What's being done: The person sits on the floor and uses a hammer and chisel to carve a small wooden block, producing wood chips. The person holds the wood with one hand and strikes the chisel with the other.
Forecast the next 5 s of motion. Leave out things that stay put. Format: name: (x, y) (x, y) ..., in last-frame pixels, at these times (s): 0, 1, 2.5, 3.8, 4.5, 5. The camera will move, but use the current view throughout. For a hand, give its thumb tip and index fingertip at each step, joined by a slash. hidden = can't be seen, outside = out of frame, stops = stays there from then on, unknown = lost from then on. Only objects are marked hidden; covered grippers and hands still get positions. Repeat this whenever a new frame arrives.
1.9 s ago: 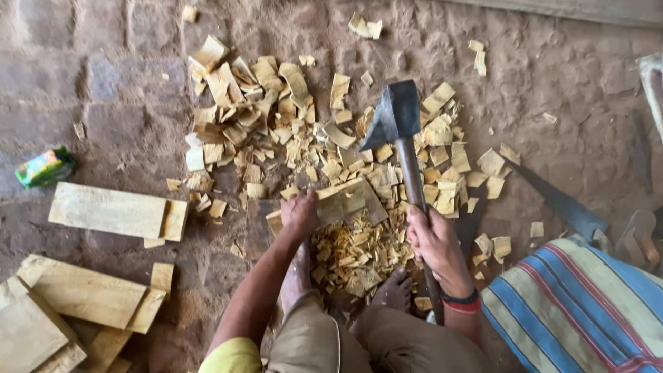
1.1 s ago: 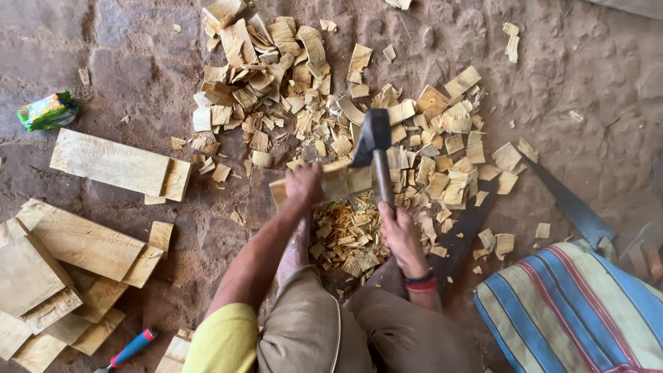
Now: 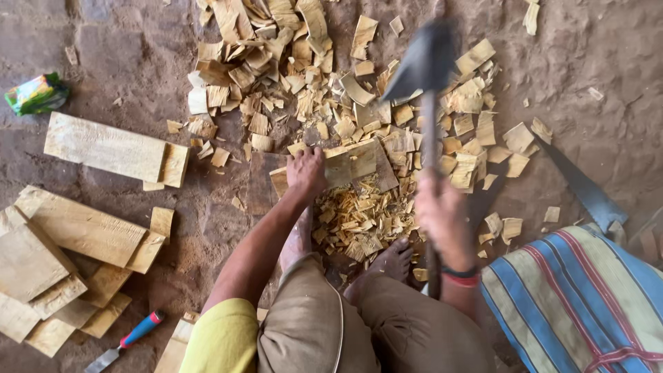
adze with dark metal head and wooden handle: (430, 122) (420, 120) (398, 148) (375, 170) (373, 188) (392, 158)
left hand: (320, 181)/(317, 156) (317, 185)/(316, 156) (320, 189)/(313, 163) (311, 190)/(312, 160) (311, 195)/(310, 162) (320, 193)/(309, 162)
right hand: (421, 179)/(415, 190) (420, 187)/(415, 193) (399, 189)/(396, 206) (383, 204)/(381, 220) (377, 217)/(375, 225) (396, 200)/(392, 216)

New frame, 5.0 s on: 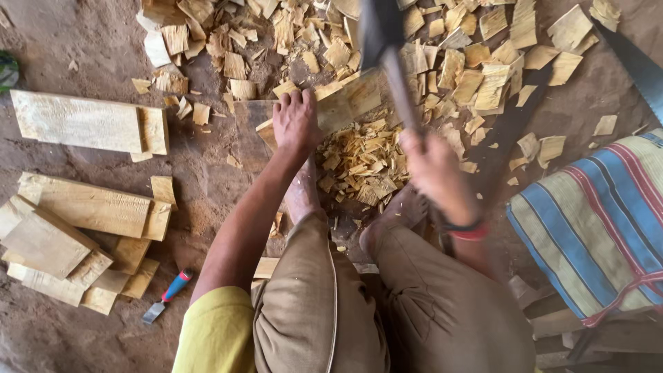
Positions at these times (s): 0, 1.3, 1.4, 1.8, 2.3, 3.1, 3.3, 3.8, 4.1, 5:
adze with dark metal head and wooden handle: (397, 81) (383, 104) (388, 96) (419, 42) (456, 36) (398, 53) (399, 89) (391, 78) (436, 39) (386, 65)
left hand: (323, 133)/(305, 98) (313, 128)/(309, 95) (309, 127)/(310, 96) (312, 127)/(308, 97) (322, 129)/(310, 98) (311, 127)/(308, 94) (306, 124)/(307, 89) (320, 131)/(308, 94) (319, 127)/(308, 90) (312, 122)/(309, 93)
right hand: (406, 134)/(403, 152) (390, 145)/(393, 160) (395, 139)/(399, 156) (426, 109)/(427, 122) (457, 107)/(451, 123) (409, 112)/(410, 129) (406, 133)/(411, 149) (402, 121)/(404, 135) (437, 99)/(431, 114) (402, 115)/(404, 133)

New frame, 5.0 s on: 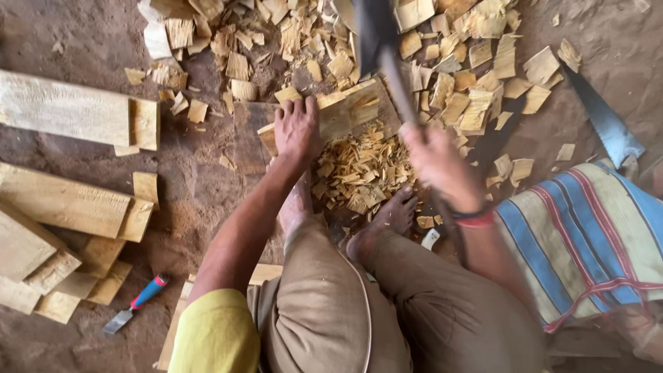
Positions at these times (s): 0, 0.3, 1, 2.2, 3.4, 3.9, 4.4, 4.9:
adze with dark metal head and wooden handle: (397, 83) (416, 88) (454, 50) (426, 82) (419, 79) (409, 107) (397, 115) (413, 119)
left hand: (311, 130)/(309, 102) (311, 129)/(311, 100) (314, 133)/(310, 98) (319, 135)/(307, 103) (319, 136)/(309, 102) (306, 129)/(310, 102) (305, 132)/(308, 104) (314, 137)/(304, 85)
right hand: (408, 130)/(408, 147) (427, 142)/(423, 155) (451, 107)/(444, 125) (430, 139)/(425, 151) (430, 133)/(423, 147) (415, 144)/(413, 160) (404, 149)/(403, 163) (411, 156)/(411, 171)

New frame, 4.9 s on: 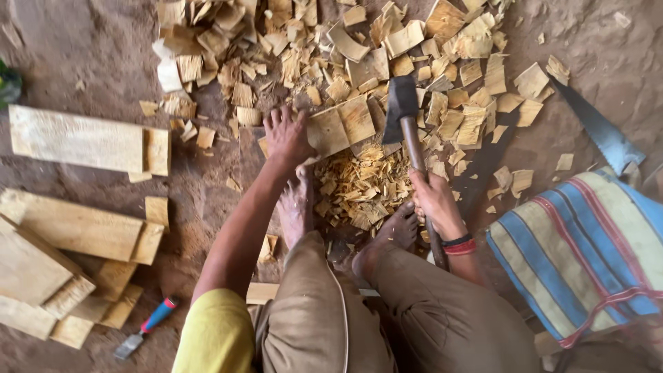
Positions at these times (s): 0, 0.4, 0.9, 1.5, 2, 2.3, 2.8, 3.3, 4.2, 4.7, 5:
adze with dark metal head and wooden handle: (411, 138) (410, 140) (404, 146) (402, 148) (402, 149) (440, 119) (430, 101) (415, 105) (437, 78) (473, 67) (402, 106)
short wooden board with stepped ends: (318, 133) (322, 136) (326, 149) (323, 152) (322, 136) (322, 138) (322, 134) (323, 136) stops
left hand: (317, 158)/(306, 109) (316, 148)/(315, 116) (318, 161)/(330, 137) (314, 156)/(317, 141) (320, 160)/(315, 127) (310, 151)/(308, 137) (313, 146)/(309, 122) (308, 151)/(311, 126) stops
right hand: (411, 173)/(412, 188) (410, 174)/(411, 187) (403, 176)/(405, 194) (401, 179)/(402, 199) (400, 183)/(401, 194) (433, 165)/(427, 179) (427, 142)/(419, 158) (413, 145)/(406, 161) (431, 131)/(425, 150) (455, 126)/(446, 143) (403, 152)/(402, 166)

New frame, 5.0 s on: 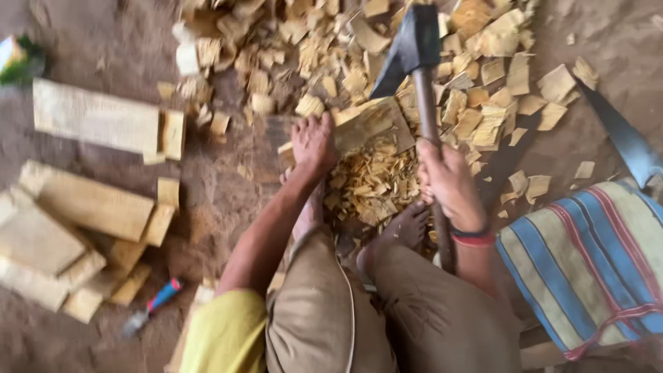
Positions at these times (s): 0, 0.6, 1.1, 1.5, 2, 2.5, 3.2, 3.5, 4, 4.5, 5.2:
adze with dark metal head and wooden handle: (425, 98) (418, 97) (408, 109) (550, 68) (462, 92) (401, 153) (437, 116) (550, 91) (511, 95) (421, 140) (426, 111)
left hand: (331, 146)/(323, 120) (335, 144)/(320, 110) (332, 149)/(325, 123) (329, 152)/(327, 125) (336, 151)/(328, 122) (332, 128)/(337, 94) (329, 148)/(332, 125) (329, 154)/(330, 128) (333, 153)/(330, 126) (336, 161)/(330, 125) (330, 147)/(326, 117)
right hand: (422, 147)/(420, 161) (411, 143)/(413, 162) (412, 137)/(409, 152) (520, 127)/(503, 150) (454, 147)/(447, 160) (403, 175)/(405, 188) (429, 158)/(430, 176) (519, 134)/(505, 158) (494, 148)/(483, 162) (419, 178)/(419, 194) (427, 163)/(426, 172)

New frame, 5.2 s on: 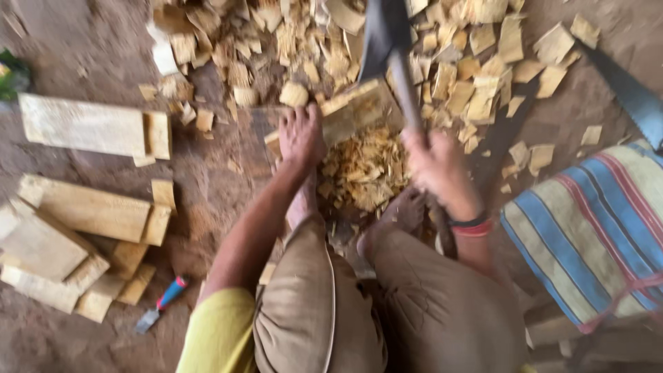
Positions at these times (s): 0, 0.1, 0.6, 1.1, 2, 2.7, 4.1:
adze with dark metal head and wooden handle: (403, 83) (440, 69) (400, 107) (391, 103) (459, 71) (453, 73) (375, 116)
left hand: (317, 132)/(310, 101) (314, 139)/(311, 110) (317, 138)/(311, 109) (309, 136)/(312, 109) stops
right hand: (409, 137)/(410, 147) (434, 122)/(433, 134) (405, 149)/(408, 162) (389, 142)/(389, 155) (447, 121)/(443, 136) (438, 123)/(436, 140) (382, 153)/(386, 169)

